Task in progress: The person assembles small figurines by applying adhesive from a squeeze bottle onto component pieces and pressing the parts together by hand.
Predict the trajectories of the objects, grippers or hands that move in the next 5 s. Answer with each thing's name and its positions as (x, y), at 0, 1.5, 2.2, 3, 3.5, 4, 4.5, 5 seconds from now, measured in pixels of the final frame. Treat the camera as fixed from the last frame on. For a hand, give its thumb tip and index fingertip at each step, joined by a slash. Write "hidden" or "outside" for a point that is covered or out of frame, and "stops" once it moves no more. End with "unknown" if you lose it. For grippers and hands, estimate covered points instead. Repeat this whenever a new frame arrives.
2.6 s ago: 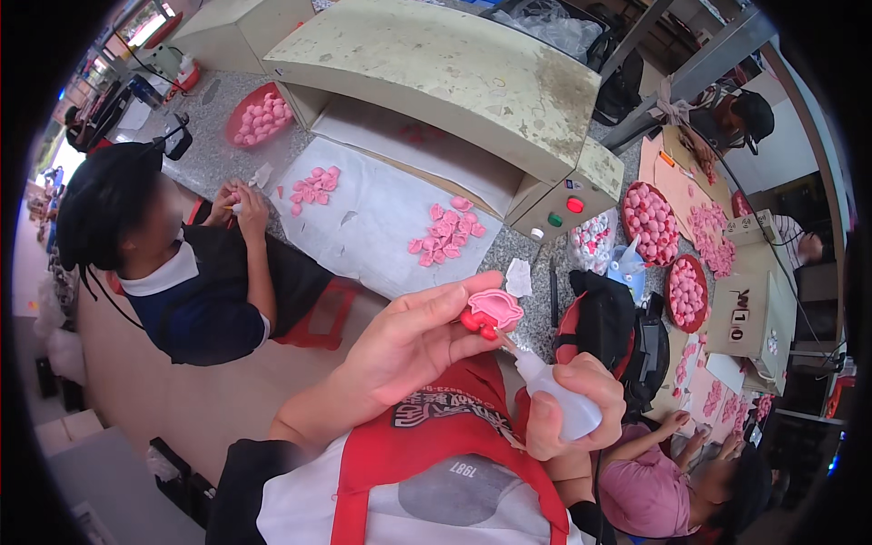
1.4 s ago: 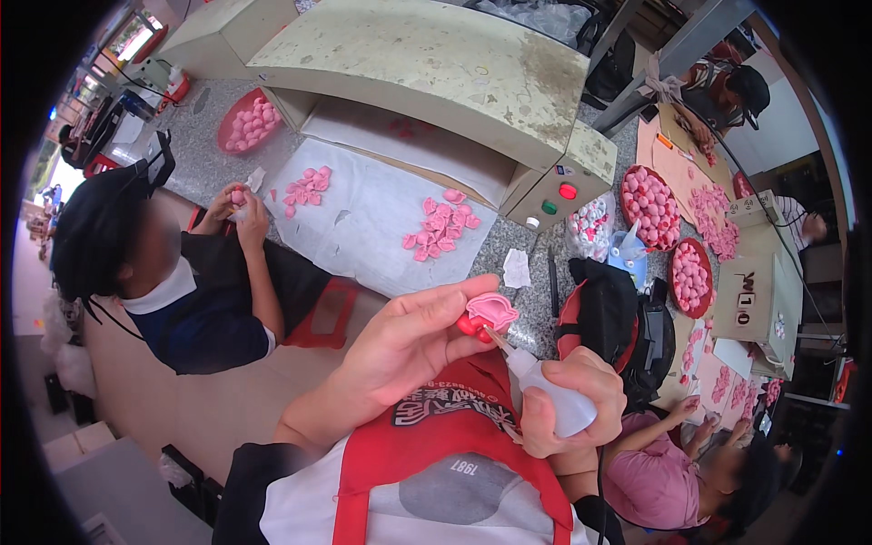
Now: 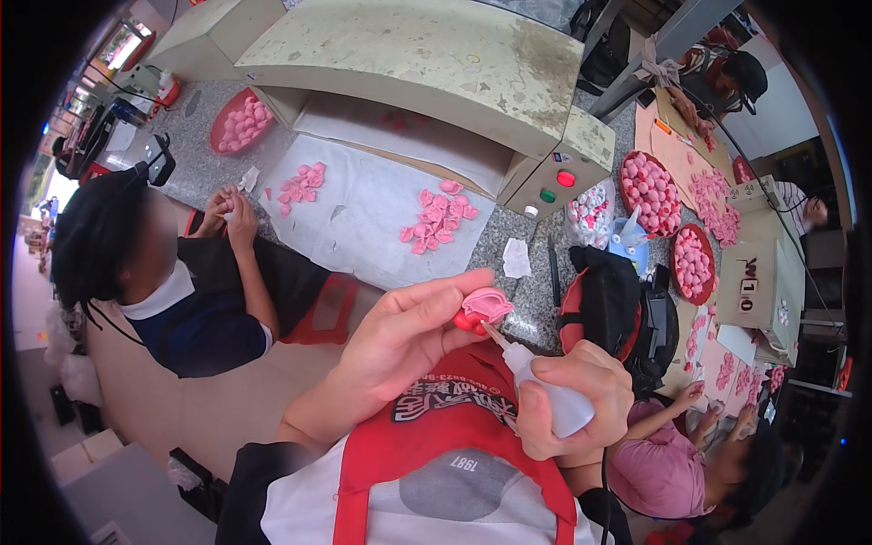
pink figurine body with red feet: (484, 309) (484, 313) (476, 308) (466, 294) stops
left hand: (448, 290)/(482, 274) (446, 297)/(480, 277) (438, 287)/(478, 273) (430, 277)/(468, 262) unknown
right hand: (520, 379)/(549, 359) (534, 384)/(554, 367) (544, 385)/(566, 369) (536, 370)/(566, 354) (532, 371)/(562, 358) (525, 379)/(554, 362) stops

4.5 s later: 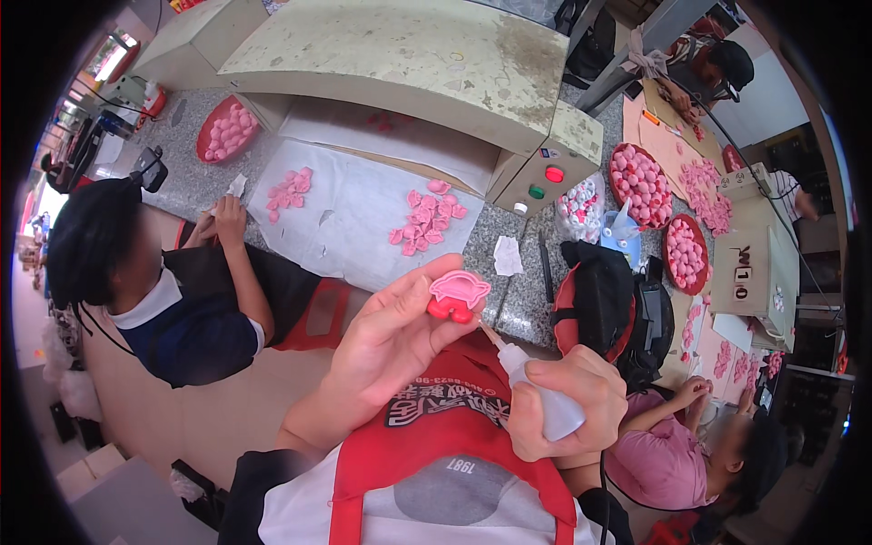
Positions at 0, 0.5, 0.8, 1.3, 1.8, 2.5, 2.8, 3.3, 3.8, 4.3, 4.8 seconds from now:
translucent glue squeeze bottle: (545, 396) (550, 398) (559, 391) (554, 381) (557, 380) (535, 393) (533, 386) (572, 304) (444, 243) (504, 273) (504, 272)
pink figurine body with red feet: (460, 299) (460, 298) (462, 302) (464, 301) (463, 296) (461, 284) (460, 283) (423, 253) (354, 269) (388, 263) (418, 281)
right hand: (517, 382)/(545, 363) (520, 385)/(551, 364) (531, 378)/(561, 356) (525, 365)/(559, 345) (533, 366)/(553, 346) (507, 383)/(532, 362) (505, 375)/(530, 351) (552, 304)/(565, 275) (437, 246)/(445, 236) (485, 275)/(495, 272) (473, 275)/(480, 259)

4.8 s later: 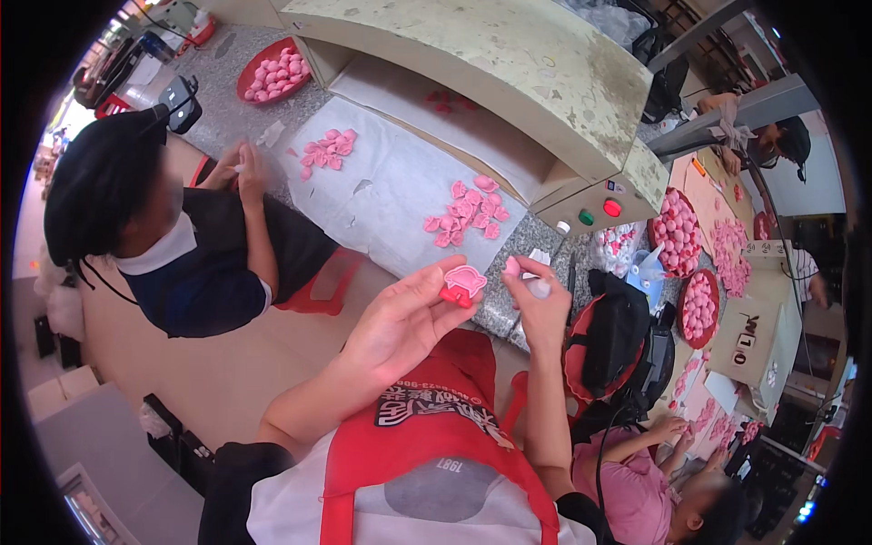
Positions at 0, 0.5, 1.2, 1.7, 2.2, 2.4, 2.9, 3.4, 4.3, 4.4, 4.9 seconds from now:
translucent glue squeeze bottle: (537, 287) (547, 393) (550, 423) (575, 402) (566, 394) (571, 396) (549, 384) (570, 384) (594, 375) (595, 374) hidden
pink figurine body with red feet: (463, 285) (512, 315) (516, 350) (500, 350) (492, 364) (500, 365) (488, 348) (527, 351) (556, 335) stops
pink figurine shell half: (512, 266) (520, 328) (528, 345) (501, 344) (495, 359) (501, 362) (491, 344) (530, 348) (557, 333) stops
left hand: (432, 268)/(461, 256) (487, 306)/(513, 285) (514, 368)/(533, 325) (471, 359)/(501, 315) (467, 373)/(496, 335) (469, 374)/(493, 339) (472, 341)/(489, 309) (511, 350)/(525, 314) (527, 330)/(543, 299) (528, 332)/(545, 301) (522, 325)/(533, 293)
right hand: (505, 283)/(515, 268) (516, 344)/(532, 324) (531, 369)/(544, 352) (526, 367)/(551, 347) (512, 373)/(526, 355) (518, 374)/(528, 364) (510, 377)/(528, 359) (537, 370)/(557, 363) (567, 360)/(586, 355) (567, 359)/(586, 354) (571, 364)/(595, 360)

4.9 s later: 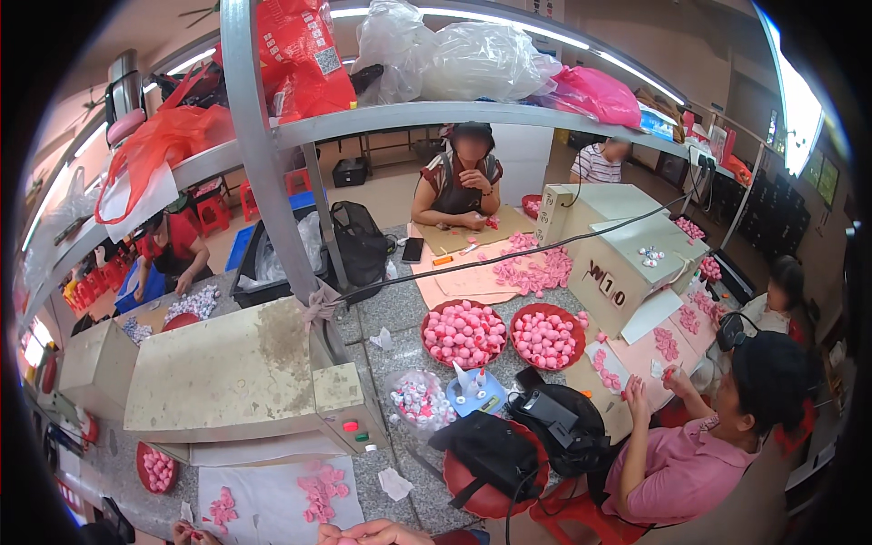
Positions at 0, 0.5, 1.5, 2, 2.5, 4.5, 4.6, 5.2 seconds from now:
translucent glue squeeze bottle: hidden hidden (386, 544) (384, 541) (392, 544) (384, 539) outside outside
pink figurine body with red feet: (347, 542) (349, 540) (345, 542) (341, 537) (351, 543) outside outside outside
pink figurine shell half: (347, 541) (349, 540) (345, 541) (341, 537) (351, 544) outside outside outside
left hand: outside/(342, 527) outside/(342, 530) (336, 544)/(334, 527) (332, 541)/(329, 531) outside/(329, 539) outside/(344, 544) outside/(339, 542) outside
right hand: outside outside outside/(360, 539) outside/(356, 538) outside/(362, 542) outside/(348, 534) outside/(347, 536) outside

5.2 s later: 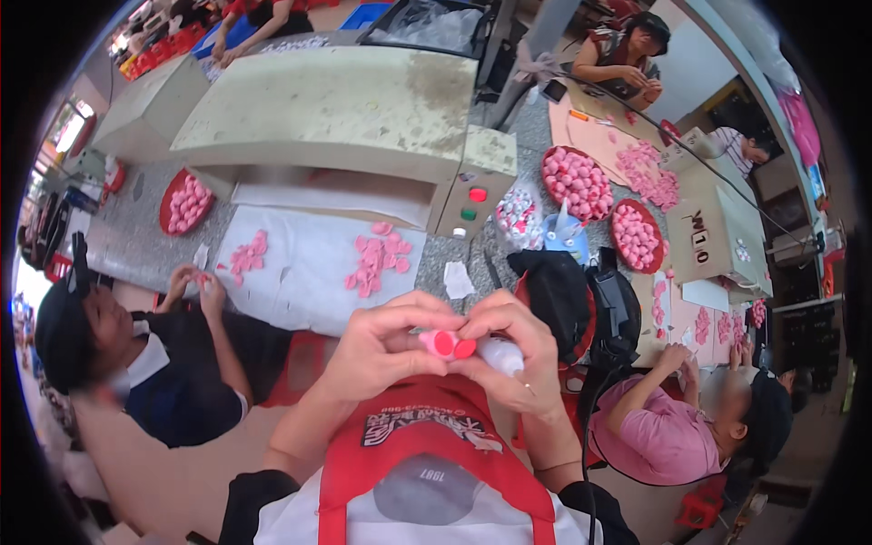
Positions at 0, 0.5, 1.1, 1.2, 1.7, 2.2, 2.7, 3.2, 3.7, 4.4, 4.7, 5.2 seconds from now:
translucent glue squeeze bottle: (500, 356) (504, 337) (487, 338) (484, 339) (479, 357) (503, 352) (485, 363) (485, 355) (472, 347) (486, 353) (480, 356) (490, 326)
pink figurine body with red feet: (446, 345) (449, 328) (437, 326) (434, 325) (432, 338) (450, 333) (436, 341) (438, 336) (430, 318) (423, 315) (422, 318) (440, 338)
pink figurine shell half: (435, 345) (439, 329) (429, 332) (426, 329) (422, 341) (440, 335) (425, 343) (432, 337) (423, 320) (424, 326) (422, 328) (436, 347)
left hand: (442, 366)/(457, 322) (449, 350)/(459, 315) (434, 350)/(437, 310) (431, 347)/(433, 309) (430, 357)/(435, 322) (440, 347)/(444, 315) (420, 352)/(423, 328) (415, 340)/(423, 327) (415, 330)/(424, 300) (408, 331)/(421, 289) (408, 331)/(420, 294) (416, 337)/(444, 327)
right hand: (450, 362)/(466, 333) (455, 347)/(468, 319) (443, 344)/(457, 315) (439, 344)/(454, 314) (437, 356)/(453, 327) (446, 353)/(470, 324) (425, 363)/(445, 325) (427, 355)/(449, 326) (424, 337)/(443, 314) (446, 334)/(455, 325) (445, 336)/(455, 327) (451, 338)/(435, 312)

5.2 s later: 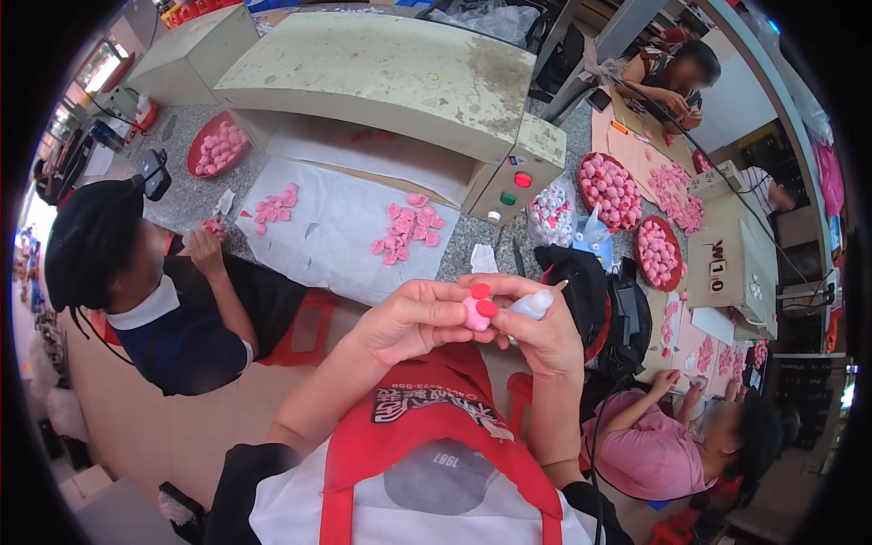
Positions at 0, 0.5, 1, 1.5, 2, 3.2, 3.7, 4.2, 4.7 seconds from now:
translucent glue squeeze bottle: (531, 305) (524, 306) (530, 309) (525, 281) (524, 277) (539, 316) (533, 297) (530, 293) (526, 291)
pink figurine body with red feet: (480, 309) (478, 301) (473, 300) (474, 287) (468, 280) (474, 308) (476, 305) (473, 295) (471, 297)
pink figurine shell half: (474, 317) (471, 305) (470, 289) (471, 276) (463, 270) (473, 301) (474, 298) (473, 287) (471, 289)
left hand: (457, 304)/(483, 300) (458, 297)/(484, 294) (448, 284)/(474, 278) (454, 271)/(473, 274) (455, 270)/(471, 264) (459, 319)/(476, 281) (468, 303)/(481, 283) (468, 290)/(459, 263) (461, 297)/(457, 271)
right hand: (492, 311)/(478, 282) (484, 314)/(475, 284) (485, 310)/(479, 275) (482, 287)/(477, 266) (476, 287)/(475, 257) (492, 316)/(482, 271) (488, 300)/(481, 279) (484, 295)/(474, 271) (484, 295)/(472, 279)

